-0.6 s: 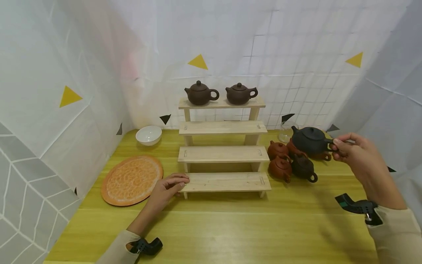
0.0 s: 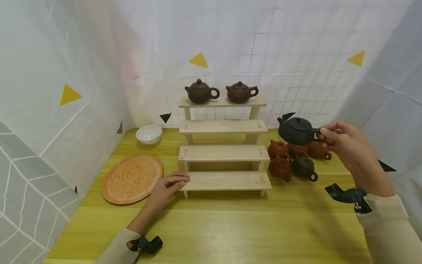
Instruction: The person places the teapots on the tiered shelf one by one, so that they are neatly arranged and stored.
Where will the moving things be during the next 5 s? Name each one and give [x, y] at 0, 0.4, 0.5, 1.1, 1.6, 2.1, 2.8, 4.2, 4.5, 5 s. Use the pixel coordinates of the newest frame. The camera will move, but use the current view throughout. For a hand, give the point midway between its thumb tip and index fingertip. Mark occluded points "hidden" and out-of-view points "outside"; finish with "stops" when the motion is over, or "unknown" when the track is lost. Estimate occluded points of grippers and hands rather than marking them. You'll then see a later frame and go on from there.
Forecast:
dark green-black teapot: [297, 131] [286, 126] [284, 125] [272, 121] [263, 119] [251, 118] [237, 118] [209, 119] [206, 120] [202, 120]
right hand: [325, 130] [314, 124] [312, 123] [299, 117] [289, 114] [276, 113] [261, 112] [231, 113] [227, 113] [222, 115]

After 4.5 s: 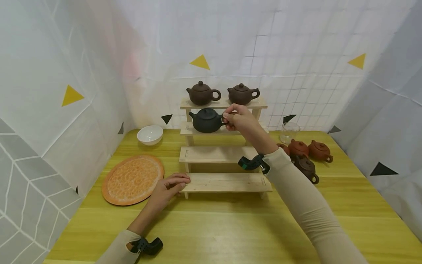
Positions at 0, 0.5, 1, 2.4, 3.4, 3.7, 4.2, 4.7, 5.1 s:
right hand: [228, 115] [224, 116] [221, 117] [249, 124] [286, 146] [292, 151] [302, 156] [312, 162] [319, 167]

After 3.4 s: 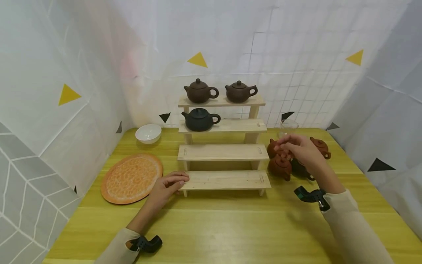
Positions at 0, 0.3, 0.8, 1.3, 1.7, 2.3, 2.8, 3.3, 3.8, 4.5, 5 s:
dark brown teapot: [299, 169] [299, 169] [299, 169] [299, 169] [299, 169] [299, 169] [303, 165] [306, 161] [306, 157] [303, 148] [296, 140]
right hand: [283, 144] [290, 148] [300, 153] [310, 159] [317, 164] [316, 170] [318, 170] [323, 165] [324, 159] [321, 149] [315, 140]

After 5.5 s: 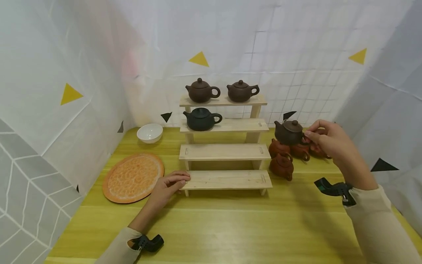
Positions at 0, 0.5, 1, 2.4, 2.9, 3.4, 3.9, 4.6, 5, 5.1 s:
dark brown teapot: [289, 133] [276, 125] [267, 120] [246, 119] [241, 119] stops
right hand: [308, 132] [297, 124] [287, 119] [264, 115] [259, 115] [259, 114] [268, 115] [289, 126] [294, 140] [294, 144]

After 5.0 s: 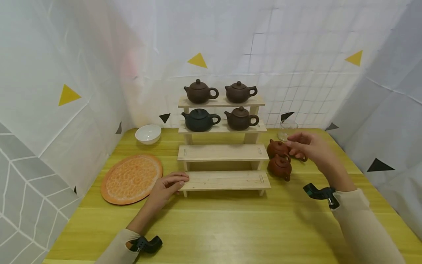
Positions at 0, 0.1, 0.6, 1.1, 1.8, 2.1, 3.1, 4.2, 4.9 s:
red clay teapot: [279, 166] [279, 166] [279, 166] [279, 166] [280, 167] [280, 167] [280, 169] [287, 163] [291, 153]
right hand: [292, 141] [291, 145] [291, 158] [292, 168] [294, 171] [297, 171] [299, 170] [308, 164] [313, 154]

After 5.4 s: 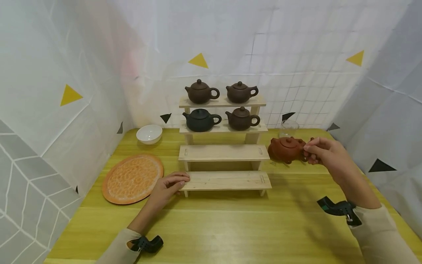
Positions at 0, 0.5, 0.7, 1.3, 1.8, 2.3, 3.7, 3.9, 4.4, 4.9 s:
red clay teapot: [287, 150] [276, 145] [271, 144] [258, 140] [247, 139] [237, 140] [214, 145] [210, 146] [204, 148] [202, 148]
right hand: [309, 148] [299, 141] [294, 140] [281, 136] [269, 135] [258, 134] [232, 141] [229, 142] [223, 143] [221, 144]

